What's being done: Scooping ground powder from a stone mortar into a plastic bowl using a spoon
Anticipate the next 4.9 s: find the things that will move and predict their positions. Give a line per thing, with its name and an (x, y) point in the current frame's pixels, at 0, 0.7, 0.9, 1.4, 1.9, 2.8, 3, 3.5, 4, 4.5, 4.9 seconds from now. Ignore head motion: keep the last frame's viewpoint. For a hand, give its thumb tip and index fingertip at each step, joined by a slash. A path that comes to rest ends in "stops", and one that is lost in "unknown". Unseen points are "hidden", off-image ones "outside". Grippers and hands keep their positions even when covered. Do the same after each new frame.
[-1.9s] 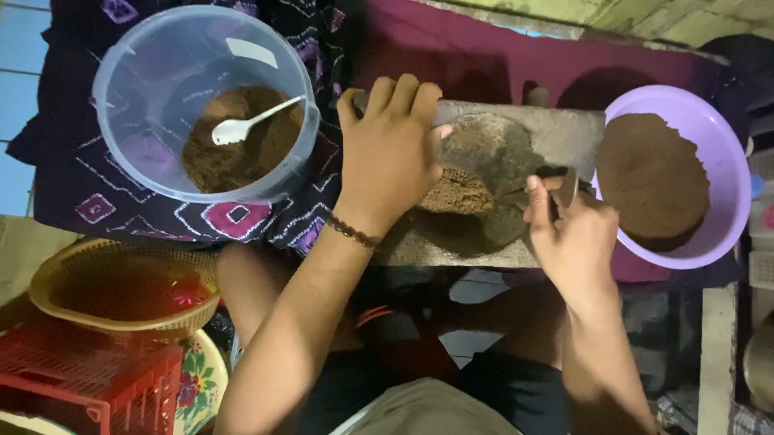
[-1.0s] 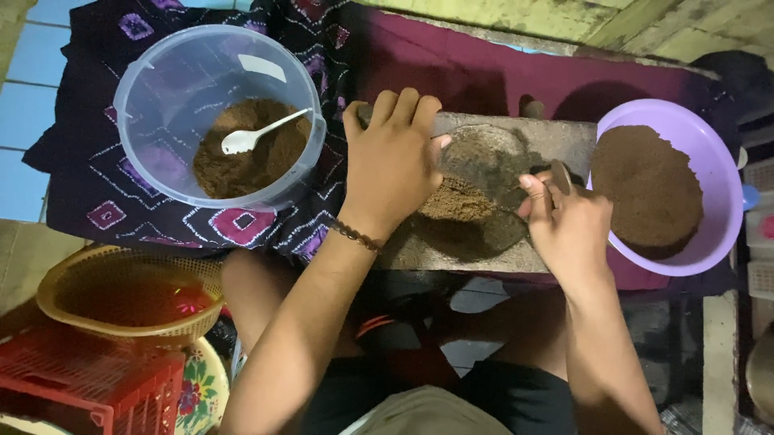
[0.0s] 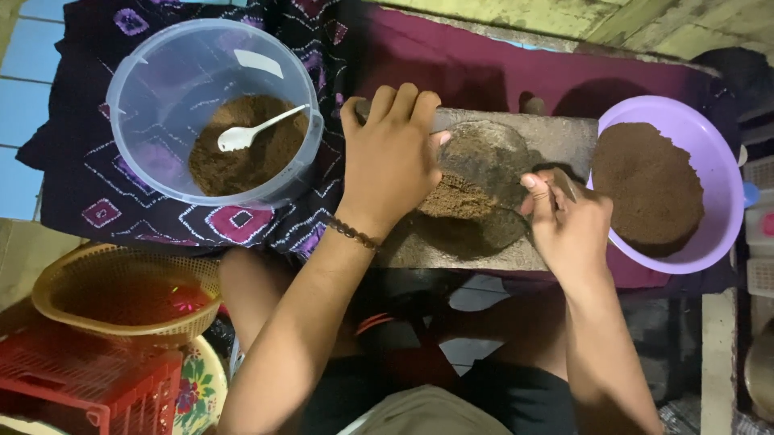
metal spoon: (560, 186) (559, 191) (556, 197) (551, 210) (568, 227) (539, 231) (536, 231) (552, 248) (550, 246) (554, 253) (559, 243)
right hand: (523, 181)/(526, 204) (531, 179)/(529, 212) (532, 182)/(526, 190) (531, 194)/(539, 202) (550, 200)/(555, 224) (526, 203)/(542, 228) (516, 221)/(518, 207) (533, 245)/(533, 222) (531, 230)/(524, 227) (550, 228)/(554, 265) (547, 214)/(561, 242)

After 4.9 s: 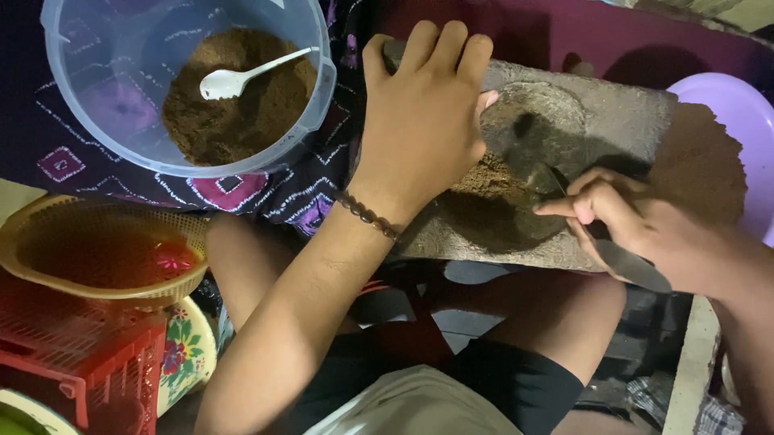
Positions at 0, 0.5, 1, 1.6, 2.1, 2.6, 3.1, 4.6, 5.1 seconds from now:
metal spoon: (600, 242) (619, 212) (610, 228) (624, 193) (628, 206) (632, 204) (626, 194) (486, 180) (505, 172)
right hand: (592, 208)/(603, 241) (571, 195)/(586, 193) (574, 200)/(567, 199) (575, 180)/(572, 180) (575, 180)/(577, 184) (578, 180)/(580, 185) (571, 181)/(575, 181) (548, 210)/(555, 215) (560, 191)/(549, 194)

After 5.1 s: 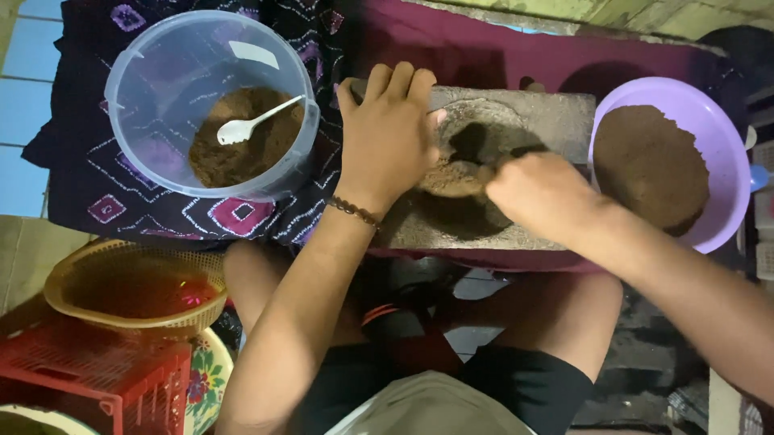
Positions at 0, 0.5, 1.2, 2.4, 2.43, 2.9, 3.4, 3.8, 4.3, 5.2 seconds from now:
rectangular stone mortar: (475, 169) (473, 170) (476, 171) (475, 167) (475, 168) (475, 167) (473, 168) (472, 167) (473, 168) (469, 147)
metal spoon: (474, 179) (473, 177) (462, 196) (463, 170) (465, 171) (494, 168) (476, 165) (488, 170) (491, 173) (492, 178)
left hand: (432, 122)/(424, 101) (433, 120)/(424, 97) (440, 123)/(428, 94) (434, 118)/(428, 89) (436, 117)/(428, 88) (425, 119)/(423, 96) (432, 116)/(423, 98) (425, 123)/(421, 97) (430, 120)/(422, 98) (434, 95)/(424, 71)
right hand: (522, 189)/(513, 193) (516, 185)/(499, 171) (520, 205)/(494, 193) (512, 171)/(508, 180) (512, 171)/(508, 178) (538, 148)/(528, 128) (523, 174)/(520, 186) (528, 162)/(511, 132) (533, 162)/(510, 134) (497, 200)/(511, 168)

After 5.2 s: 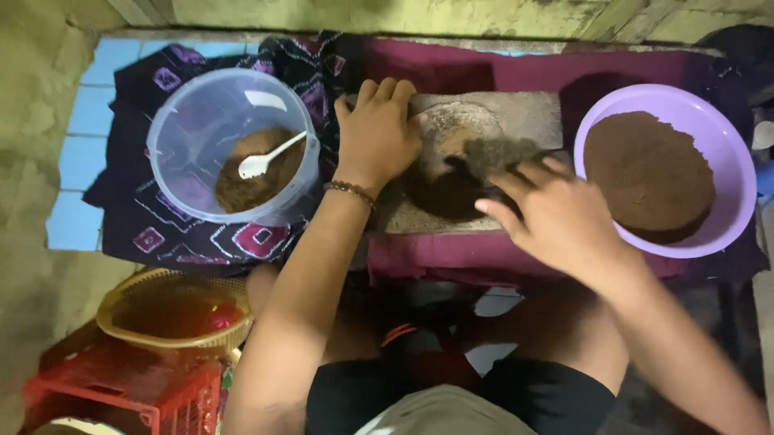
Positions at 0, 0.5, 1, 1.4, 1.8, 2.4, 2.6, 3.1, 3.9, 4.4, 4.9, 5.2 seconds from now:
rectangular stone mortar: (457, 163) (452, 164) (449, 166) (450, 168) (453, 159) (436, 153) (437, 153) (438, 154) (428, 152) (427, 151) (428, 153) (421, 152)
metal spoon: (481, 190) hidden hidden hidden (524, 94) stops
left hand: (421, 120)/(410, 100) (432, 137)/(410, 91) (436, 137)/(424, 109) (438, 129)/(431, 110) (420, 119)/(404, 113) (376, 154)/(362, 160) (381, 153)/(359, 161) (407, 149)/(383, 127) (393, 143)/(381, 134) (389, 143)/(379, 140) (392, 145)/(388, 145) (386, 144)/(380, 140)
right hand: (481, 208)/(495, 179) (493, 290)/(538, 267) (465, 219)/(489, 230) (452, 216)/(472, 215) (490, 194)/(486, 200) (497, 118)/(482, 144) (495, 110)/(484, 140) (513, 148)/(514, 134) (503, 229)/(527, 199) (480, 244)/(483, 209) (742, 246)/(757, 248) (756, 171)/outside

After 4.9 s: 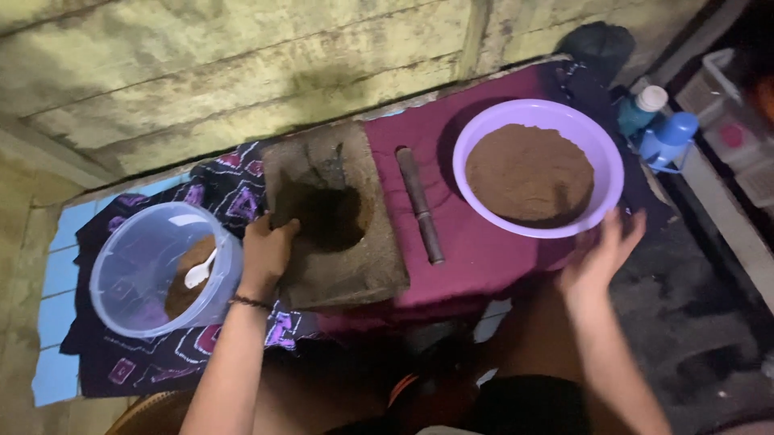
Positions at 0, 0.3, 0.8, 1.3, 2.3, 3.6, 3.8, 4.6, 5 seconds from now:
rectangular stone mortar: (331, 217) (330, 217) (328, 219) (333, 218) (336, 214) (372, 206) stops
metal spoon: (340, 166) (340, 166) (340, 166) (340, 166) (340, 166) (340, 166) (340, 166) (372, 191) (380, 187)
purple plastic bowl of powder: (538, 168) (536, 168) (531, 173) (499, 190) stops
left hand: (295, 222)/(295, 222) (294, 222)/(292, 219) (298, 225)/(294, 221) (297, 223)/(294, 220) (332, 182)/(265, 126) (330, 169)/(310, 120) (332, 164)/(310, 119) stops
right hand: (606, 210)/(631, 206) (606, 143)/(622, 124) (581, 160)/(589, 121) (542, 162)/(548, 134) (367, 295)/(356, 262) (407, 281)/(401, 242) (406, 213)/(407, 171) (411, 195)/(394, 186) (432, 189)/(419, 176)

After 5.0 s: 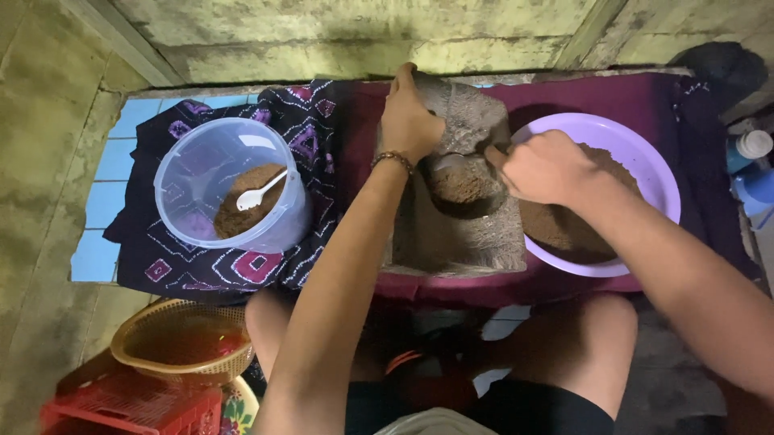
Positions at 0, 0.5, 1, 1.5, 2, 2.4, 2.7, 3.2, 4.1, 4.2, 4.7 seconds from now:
metal spoon: (474, 158) (477, 168) (480, 165) (494, 171) (505, 173) (533, 165) (613, 163) (633, 199) (643, 185) (670, 178) (603, 191)
right hand: (517, 176)/(506, 158) (508, 173)/(486, 165) (499, 150)/(488, 158) (532, 143)/(519, 158) (545, 143)/(527, 157) (580, 138)/(561, 151) (673, 143)/(646, 151) (646, 203)/(625, 207) (674, 179)/(657, 177) (704, 173)/(684, 174) (623, 178)/(607, 176)

